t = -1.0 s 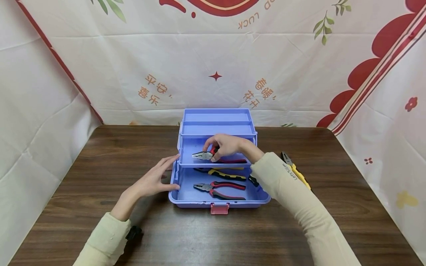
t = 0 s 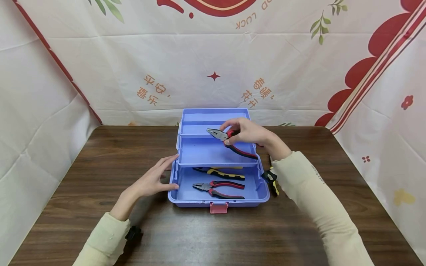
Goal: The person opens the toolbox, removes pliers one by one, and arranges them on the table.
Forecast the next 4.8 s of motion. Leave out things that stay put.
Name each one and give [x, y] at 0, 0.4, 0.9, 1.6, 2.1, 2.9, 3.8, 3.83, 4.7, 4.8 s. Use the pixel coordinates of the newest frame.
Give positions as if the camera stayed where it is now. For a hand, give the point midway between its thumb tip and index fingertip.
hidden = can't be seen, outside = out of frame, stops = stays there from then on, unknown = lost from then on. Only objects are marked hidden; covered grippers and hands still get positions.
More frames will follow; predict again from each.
red and black pliers: [232, 142] [253, 139] [273, 140] [296, 154] [309, 162] [310, 169] stops
right hand: [228, 137] [248, 133] [271, 133] [295, 146] [309, 154] [310, 162] [312, 160] [311, 159] [242, 140] [235, 144]

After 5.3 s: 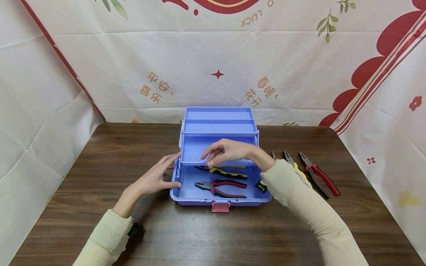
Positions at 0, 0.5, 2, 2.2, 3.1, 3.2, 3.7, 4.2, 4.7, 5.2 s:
red and black pliers: [220, 188] [220, 188] [221, 189] [220, 190] [221, 191] [221, 190] [222, 187] [231, 178] [244, 170] [262, 166]
right hand: [213, 162] [205, 184] [215, 190] [215, 190] [216, 192] [216, 192] [215, 190] [224, 178] [238, 169] [255, 163]

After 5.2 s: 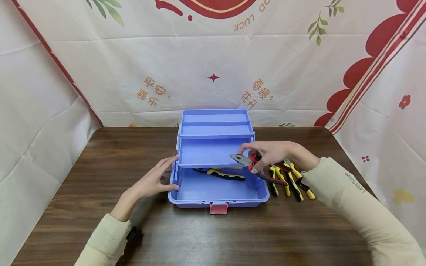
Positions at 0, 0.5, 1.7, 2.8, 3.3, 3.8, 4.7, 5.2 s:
red and black pliers: [258, 166] [279, 163] [321, 166] [336, 170] hidden hidden [329, 170] [329, 170]
right hand: [251, 163] [272, 160] [317, 160] [331, 162] unknown

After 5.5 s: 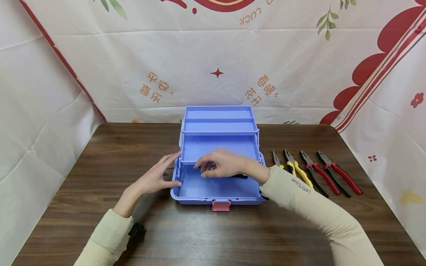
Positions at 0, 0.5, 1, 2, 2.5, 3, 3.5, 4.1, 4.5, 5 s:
yellow and black combination pliers: [223, 171] [221, 171] [219, 170] [220, 182] [221, 185] [222, 186] [223, 187] [231, 180] [251, 172] [284, 168]
right hand: [205, 173] [204, 184] [211, 176] [212, 184] [213, 187] [213, 190] [214, 193] [221, 186] [241, 174] [274, 166]

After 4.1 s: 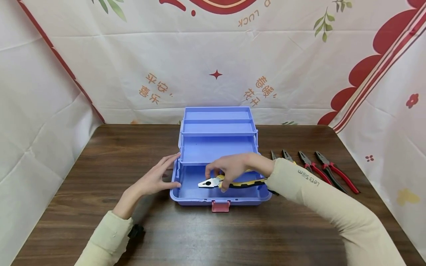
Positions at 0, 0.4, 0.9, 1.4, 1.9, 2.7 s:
yellow and black combination pliers: [230, 180] [249, 172] [282, 169] [317, 163] [348, 161] hidden
right hand: [220, 186] [240, 175] [272, 166] [306, 157] [340, 149] unknown

